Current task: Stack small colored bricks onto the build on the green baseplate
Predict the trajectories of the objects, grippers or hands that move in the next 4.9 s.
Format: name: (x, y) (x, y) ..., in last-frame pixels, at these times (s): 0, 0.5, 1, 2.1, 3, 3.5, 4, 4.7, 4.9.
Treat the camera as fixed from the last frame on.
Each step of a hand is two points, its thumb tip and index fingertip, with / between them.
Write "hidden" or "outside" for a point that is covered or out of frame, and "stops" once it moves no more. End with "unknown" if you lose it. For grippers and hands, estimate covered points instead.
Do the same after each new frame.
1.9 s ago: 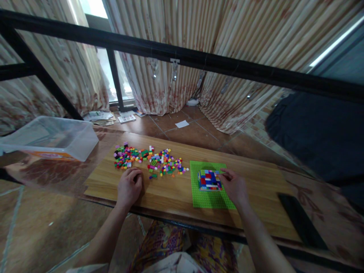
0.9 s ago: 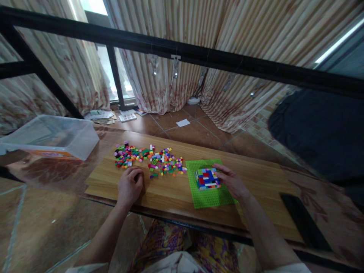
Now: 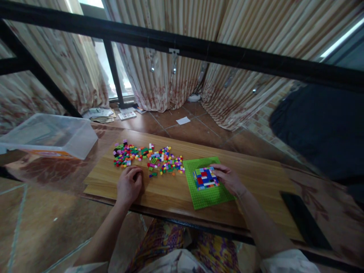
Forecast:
green baseplate with brick build: (207, 182) (206, 183) (220, 184) (218, 180) stops
small dark green brick: hidden hidden hidden hidden hidden hidden (180, 179) (183, 201) (187, 206)
left hand: (140, 173)/(143, 172) (140, 173)/(143, 173) (140, 173)/(144, 173) (140, 173)/(144, 173) (140, 173)/(144, 173) (139, 173)/(144, 173) (140, 174)/(144, 174) (181, 199)/(179, 206) (190, 206)/(187, 213)
right hand: (212, 171)/(210, 167) (208, 188)/(208, 167) (214, 184)/(221, 167) (172, 170)/(169, 168) (176, 180)/(174, 174) (183, 176)/(181, 176) (183, 180)/(179, 179) (186, 204)/(180, 202) (191, 209)/(185, 208)

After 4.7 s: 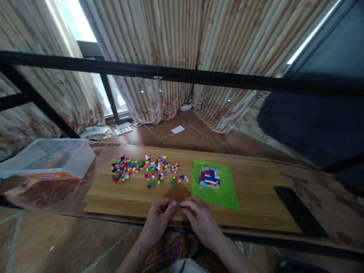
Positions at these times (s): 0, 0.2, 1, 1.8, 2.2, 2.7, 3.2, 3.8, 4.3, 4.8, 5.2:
small dark green brick: (181, 207) (186, 211) hidden (221, 174) hidden hidden hidden hidden hidden hidden hidden
left hand: (179, 204)/(178, 212) (188, 210)/(187, 218) (194, 212)/(190, 221) (165, 191)/(164, 190) (165, 192)/(164, 190) (166, 192)/(165, 190) (166, 192)/(166, 191) (188, 203)/(189, 209) (206, 205)/(207, 217) (208, 206)/(207, 213) (203, 206)/(206, 213)
right hand: (185, 209)/(179, 208) (190, 214)/(184, 214) (201, 221)/(198, 224) (222, 173)/(221, 173) (220, 173)/(220, 174) (219, 173)/(218, 170) (218, 173)/(217, 170) (203, 205)/(197, 200) (207, 210)/(202, 205) (207, 209)/(198, 206) (206, 211)/(200, 204)

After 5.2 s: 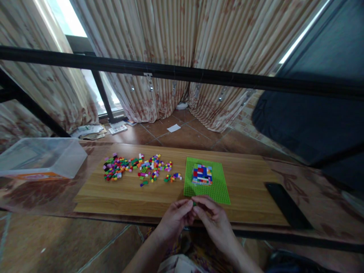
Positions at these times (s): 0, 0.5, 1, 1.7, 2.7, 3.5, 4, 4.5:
small green brick: (194, 202) (204, 184) hidden hidden hidden hidden hidden hidden
left hand: (194, 203)/(196, 210) (189, 197)/(192, 204) (141, 186)/(143, 184) (144, 188)/(146, 186) (144, 189)/(147, 186) (144, 189)/(147, 187) (146, 189)/(148, 186) (169, 190)/(169, 188)
right hand: (196, 208)/(191, 202) (206, 189)/(203, 188) (204, 172)/(201, 173) (206, 168)/(210, 164) (204, 171)/(203, 166) (165, 182)/(162, 184) (172, 182)/(170, 183) (174, 189)/(172, 187)

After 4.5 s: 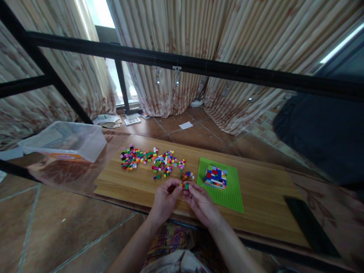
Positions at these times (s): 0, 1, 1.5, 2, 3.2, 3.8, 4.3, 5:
small teal-green brick: (187, 187) (223, 187) (227, 176) hidden hidden hidden hidden hidden
small red brick: (183, 187) (176, 191) (173, 190) (173, 190) (173, 190) (175, 191) (199, 206) (228, 186)
left hand: (184, 187)/(183, 185) (178, 191)/(175, 191) (174, 191)/(173, 191) (174, 191)/(174, 191) (174, 192)/(173, 191) (175, 194)/(175, 193) (204, 212)/(202, 212) (170, 188)/(169, 187)
right hand: (189, 187)/(186, 184) (225, 190)/(226, 187) (228, 178)/(227, 176) (226, 177)/(222, 175) (222, 171)/(223, 170) (231, 177)/(229, 176) (201, 209)/(198, 210) (232, 186)/(231, 184)

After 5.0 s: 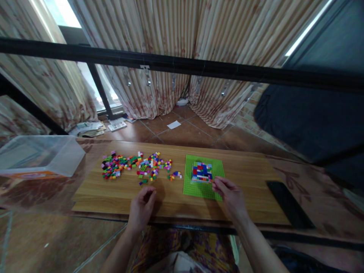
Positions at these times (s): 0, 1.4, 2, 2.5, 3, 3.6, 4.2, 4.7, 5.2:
small orange brick: hidden hidden hidden hidden (183, 207) (203, 200) (213, 178) (209, 175) hidden
left hand: (156, 193)/(156, 192) (157, 194)/(158, 193) (157, 194)/(157, 192) (157, 194)/(158, 193) (181, 211)/(182, 203) (190, 209)/(190, 204) (149, 190)/(151, 187) stops
right hand: (216, 180)/(216, 179) (209, 171)/(206, 171) (208, 170)/(209, 169) (206, 169)/(210, 168) (188, 215)/(181, 208) (205, 201)/(203, 199) (214, 179)/(215, 176) (210, 178)/(208, 177) (206, 174)/(206, 168)

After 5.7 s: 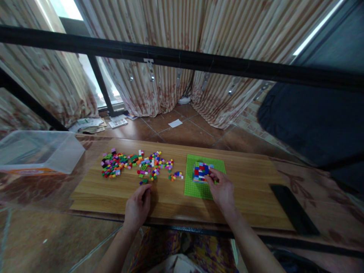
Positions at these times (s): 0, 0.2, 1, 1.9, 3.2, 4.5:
left hand: (149, 191)/(152, 188) (149, 191)/(152, 188) (149, 191)/(152, 187) (149, 191)/(152, 188) (155, 182)/(159, 182) (187, 183)/(189, 182)
right hand: (207, 175)/(208, 170) (208, 177)/(209, 173) (209, 173)/(211, 171) (211, 172)/(211, 171) (246, 197)/(244, 194) (246, 197)/(244, 195)

